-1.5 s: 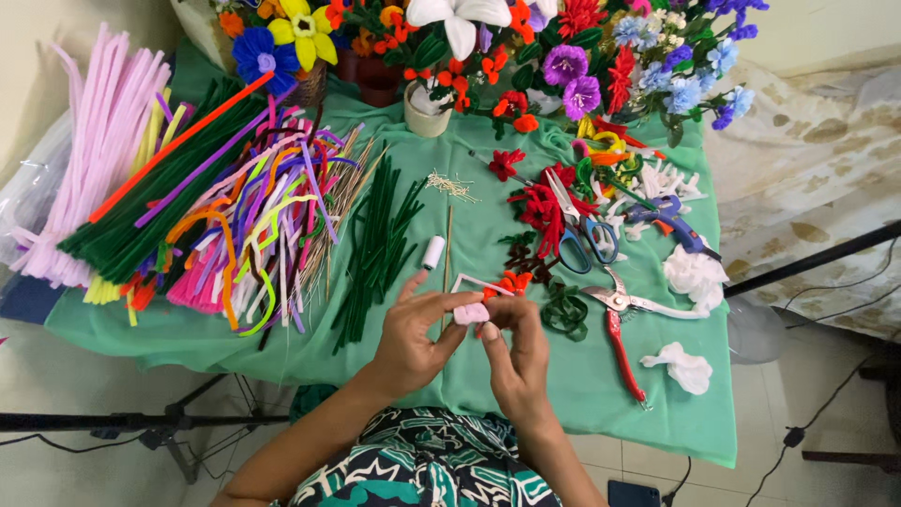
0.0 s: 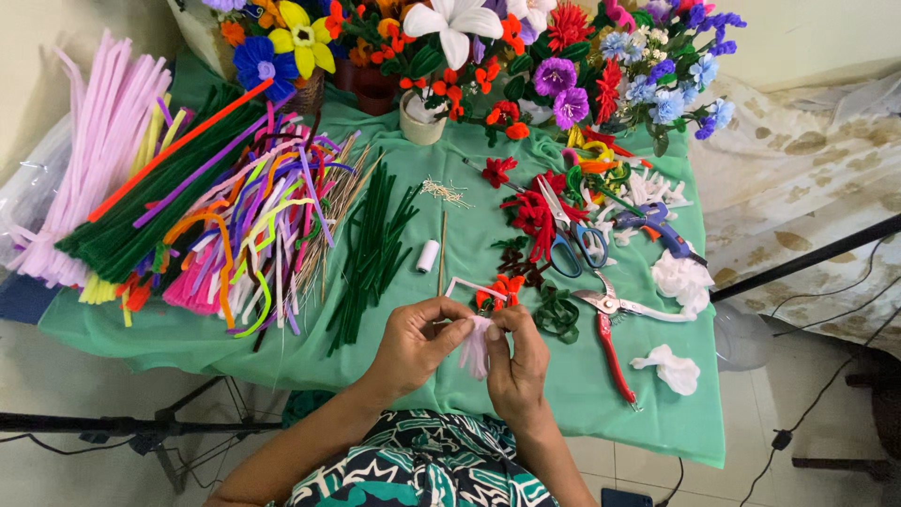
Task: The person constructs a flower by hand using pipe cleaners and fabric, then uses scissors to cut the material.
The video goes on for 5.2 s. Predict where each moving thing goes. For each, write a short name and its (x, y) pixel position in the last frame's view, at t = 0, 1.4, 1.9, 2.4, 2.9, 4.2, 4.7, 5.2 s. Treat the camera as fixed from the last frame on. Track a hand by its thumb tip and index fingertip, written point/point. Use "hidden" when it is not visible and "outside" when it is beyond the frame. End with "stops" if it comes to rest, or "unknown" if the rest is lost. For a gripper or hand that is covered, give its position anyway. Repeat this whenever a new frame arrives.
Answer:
pale pink pipe cleaner petal: (476, 342) (479, 335) (479, 334) (478, 337) (478, 334) (468, 313) (467, 309) (462, 305)
left hand: (471, 324)/(475, 326) (469, 317)/(481, 318) (480, 326)/(477, 305) (472, 320)/(482, 316) (480, 315)/(479, 313) (460, 305)/(480, 291) stops
right hand: (494, 326)/(491, 332) (498, 323)/(497, 327) (493, 318)/(485, 320) (490, 321)/(487, 322) (488, 315)/(488, 325) (472, 320)/(472, 340) (473, 322)/(469, 334) (472, 315)/(473, 312)

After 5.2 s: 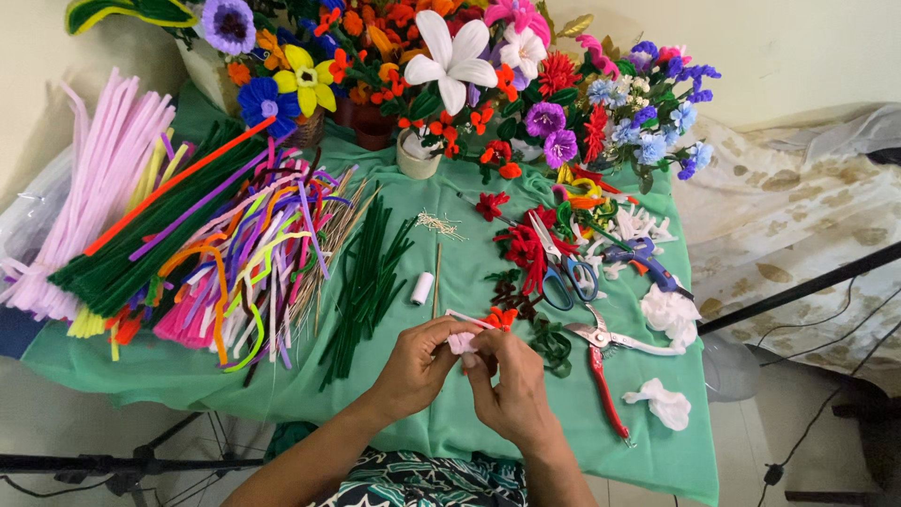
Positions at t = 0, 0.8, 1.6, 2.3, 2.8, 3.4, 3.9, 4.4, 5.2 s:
pale pink pipe cleaner petal: (462, 344) (464, 347) (464, 362) (467, 355) (484, 331) (469, 309) (476, 334) (478, 329) (440, 311)
left hand: (462, 339)/(482, 329) (469, 342)/(487, 335) (475, 358)/(459, 373) (472, 356)/(475, 373) (485, 333)/(492, 348) (489, 309)/(494, 322) (490, 324)/(503, 326) (492, 319)/(497, 330) (455, 309)/(469, 303)
right hand: (471, 354)/(472, 351) (467, 350)/(471, 338) (465, 358)/(482, 366) (475, 357)/(487, 371) (491, 345)/(493, 331) (483, 312)/(466, 271) (468, 317)/(439, 303) (469, 313)/(440, 313) (473, 320)/(446, 305)

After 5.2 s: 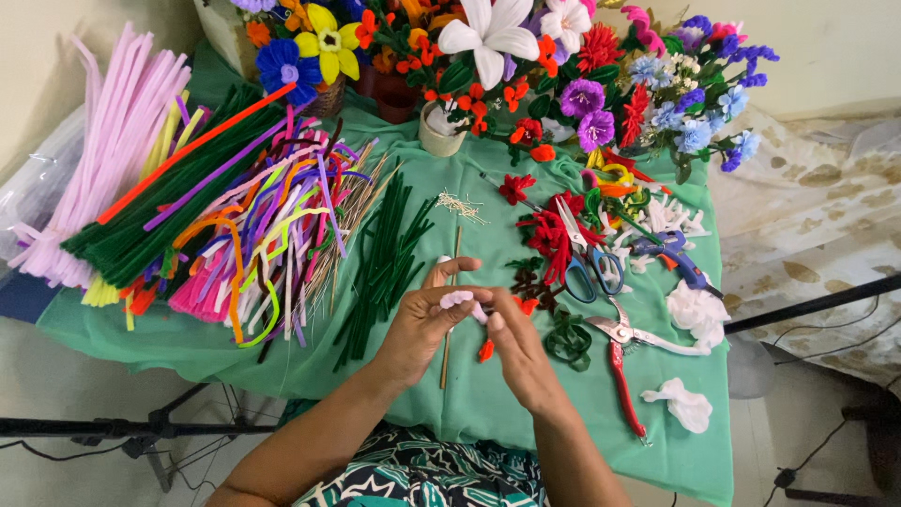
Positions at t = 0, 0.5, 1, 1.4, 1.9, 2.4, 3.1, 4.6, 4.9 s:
pale pink pipe cleaner petal: (460, 301) (459, 323) (471, 340) (470, 340) (460, 334) (457, 330) (463, 321) (497, 390) (494, 390)
left hand: (477, 301)/(492, 295) (478, 326)/(494, 335) (487, 346)/(508, 354) (486, 359)/(503, 329) (481, 344)/(493, 349) (477, 337)/(487, 345) (497, 335)/(490, 353) (497, 389)/(463, 423) (500, 397)/(464, 421)
right hand: (495, 313)/(466, 294) (475, 333)/(455, 342) (487, 350)/(493, 386) (486, 350)/(484, 380) (480, 349)/(458, 350) (471, 351)/(467, 371) (479, 343)/(474, 359) (481, 373)/(478, 332) (499, 367)/(481, 333)

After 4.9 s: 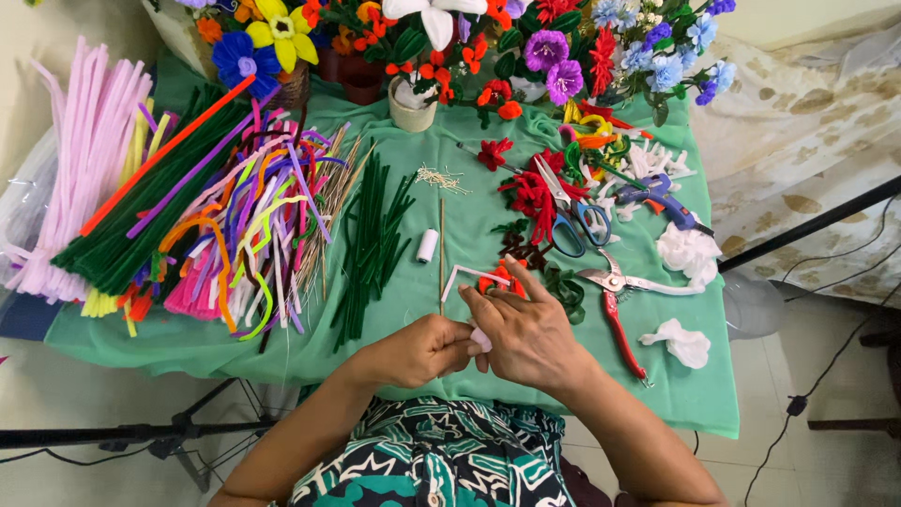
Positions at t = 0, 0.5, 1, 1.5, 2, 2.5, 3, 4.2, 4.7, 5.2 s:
pale pink pipe cleaner petal: (480, 341) (484, 328) (484, 299) (484, 317) (469, 326) (455, 309) (447, 303) (460, 285) (466, 281) (462, 291)
blue-handled scissors: (569, 210) (569, 210) (569, 210) (569, 210) (569, 210) (568, 208) (571, 205) (588, 203) (602, 224) (566, 290)
left hand: (486, 346)/(454, 373) (481, 335)/(472, 361) (477, 311)/(466, 339) (481, 327)/(461, 355) (479, 335)/(482, 354) (460, 316)/(472, 339) (448, 310)/(454, 333) (466, 293)/(477, 307) (470, 291)/(482, 304) (466, 300)/(475, 317)
right hand: (482, 319)/(462, 289) (469, 326)/(459, 265) (519, 301)/(501, 265) (484, 306)/(452, 288) (471, 318)/(439, 300) (579, 238)/(580, 214) (518, 258)/(520, 241) (587, 240)/(601, 200) (590, 254)/(619, 228) (575, 323)/(553, 287)

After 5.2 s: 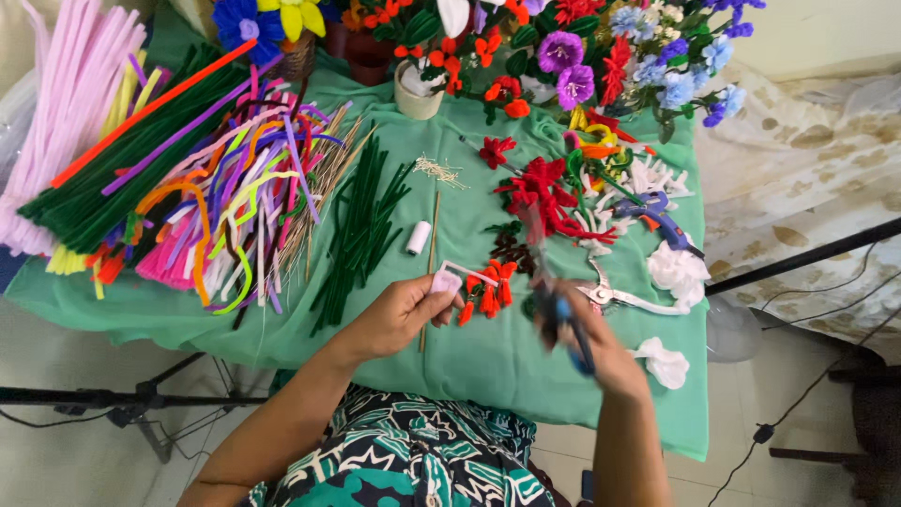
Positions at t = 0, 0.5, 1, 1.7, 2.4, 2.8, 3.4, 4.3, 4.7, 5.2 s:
pale pink pipe cleaner petal: (446, 283) (436, 331) (443, 341) (448, 339) (439, 343) (443, 338) (445, 331) (448, 324) (442, 321) (440, 290)
blue-handled scissors: (552, 293) (501, 388) (506, 391) (508, 389) (507, 399) (509, 397) (507, 394) (506, 375) (515, 394) (549, 264)
left hand: (449, 293)/(457, 311) (438, 335)/(458, 340) (446, 340)/(456, 346) (448, 350)/(467, 356) (443, 360)/(450, 375) (449, 343)/(453, 374) (454, 327)/(448, 365) (452, 336)/(467, 347) (446, 333)/(455, 343) (445, 302)/(459, 294)
right hand: (557, 328)/(539, 289) (553, 401)/(484, 419) (550, 397)/(485, 422) (550, 403)/(489, 415) (535, 423)/(488, 409) (535, 422)/(490, 407) (519, 418)/(493, 390) (535, 398)/(485, 387) (558, 417)/(494, 412) (548, 288)/(561, 263)

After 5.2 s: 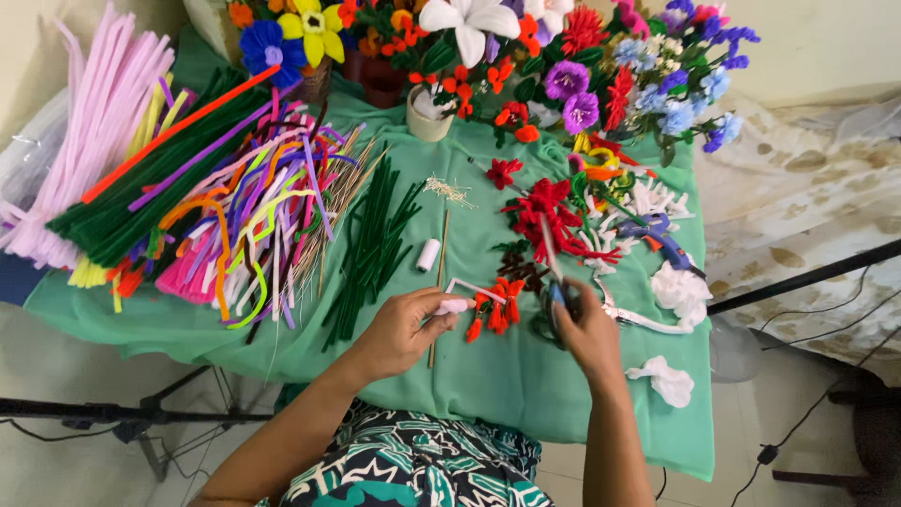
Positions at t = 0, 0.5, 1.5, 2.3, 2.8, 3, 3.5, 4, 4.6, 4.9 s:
pale pink pipe cleaner petal: (452, 306) (452, 294) (440, 332) (413, 320) (426, 308) (435, 298) (454, 287) (459, 294) (468, 307) (469, 318)
blue-handled scissors: (556, 282) (573, 228) stops
metal tweezers: (490, 172) (490, 172) (490, 172) (488, 185) (487, 193) (487, 196) (443, 299) (440, 298) (443, 300) (444, 311)
left hand: (457, 318)/(470, 310) (436, 301)/(459, 267) (438, 330)/(450, 299) (413, 314)/(423, 297) (418, 307)/(422, 285) (417, 300)/(421, 286) (441, 300)/(439, 285) (444, 303)/(444, 288) (452, 318)/(449, 294) (452, 328)/(454, 319)
right hand: (554, 305)/(565, 281) (570, 250)/(593, 229) (491, 248)/(490, 242) (469, 180)/(481, 164) (486, 181)/(483, 172) (518, 215)/(517, 208) (482, 331)/(472, 306) (466, 331)/(467, 303) (470, 333)/(457, 330) (471, 344)/(461, 341)

